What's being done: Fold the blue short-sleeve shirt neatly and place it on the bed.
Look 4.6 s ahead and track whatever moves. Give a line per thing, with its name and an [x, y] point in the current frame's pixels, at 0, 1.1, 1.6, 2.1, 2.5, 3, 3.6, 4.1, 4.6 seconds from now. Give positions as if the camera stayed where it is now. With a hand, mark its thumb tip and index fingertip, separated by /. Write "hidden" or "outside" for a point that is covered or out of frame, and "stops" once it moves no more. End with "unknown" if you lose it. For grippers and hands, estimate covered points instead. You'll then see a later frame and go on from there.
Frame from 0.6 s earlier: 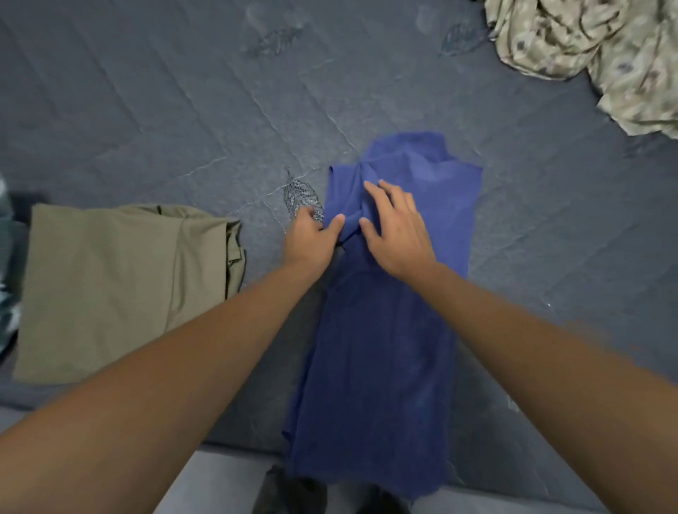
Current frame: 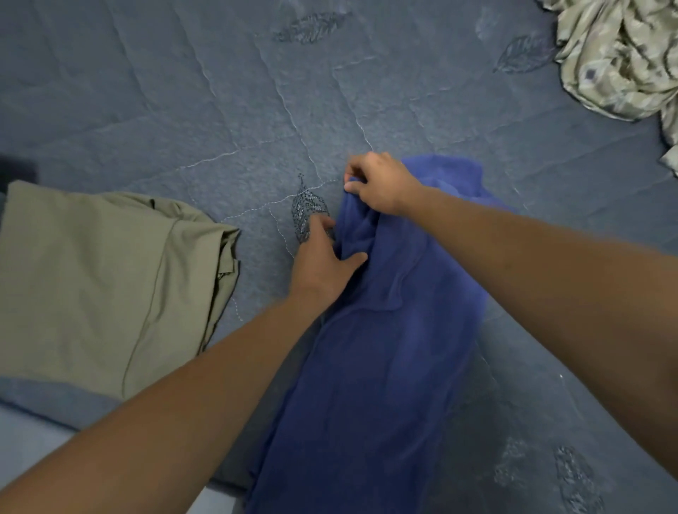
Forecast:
blue short-sleeve shirt: [379, 339] [398, 346] [391, 346] [396, 345] [389, 372] [390, 421] [415, 399] [419, 294] [425, 261]
left hand: [366, 257]/[334, 231] [378, 295]/[371, 296] [378, 321]/[380, 276] [311, 449]/[316, 394] [285, 494]/[287, 481] outside/[284, 504] [292, 455]/[310, 463] [362, 248]/[377, 270] [402, 185]/[408, 189]
right hand: [352, 186]/[352, 187] [441, 211]/[427, 212] [384, 234]/[385, 198] [409, 425]/[428, 384] [365, 511]/[376, 478] outside [438, 511]/[426, 504] [458, 333]/[458, 313] [476, 257]/[486, 233]

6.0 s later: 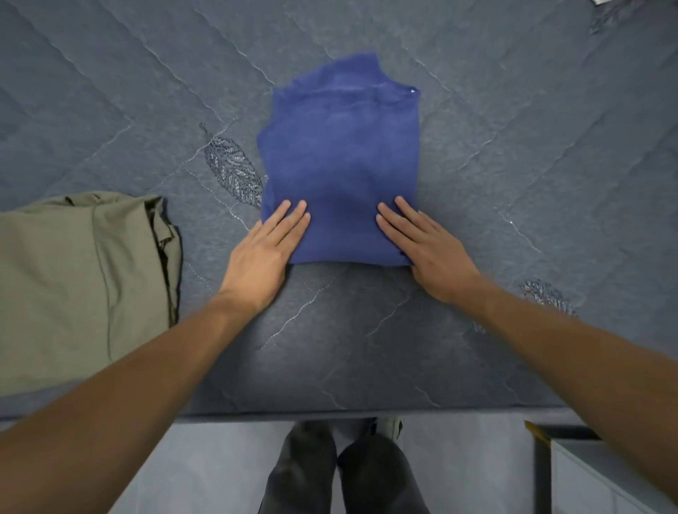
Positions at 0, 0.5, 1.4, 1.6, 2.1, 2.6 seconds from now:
blue short-sleeve shirt: [341, 175] [344, 266] [338, 216] [342, 215] [292, 227] outside
left hand: [270, 253]/[303, 212] [279, 368]/[306, 335] [303, 232]/[280, 197] [319, 226]/[303, 200] [258, 246]/[236, 202] outside
right hand: [419, 252]/[383, 215] [438, 347]/[399, 314] [384, 226]/[404, 191] [366, 231]/[387, 191] [330, 239]/[338, 187] [57, 306]/[52, 235]

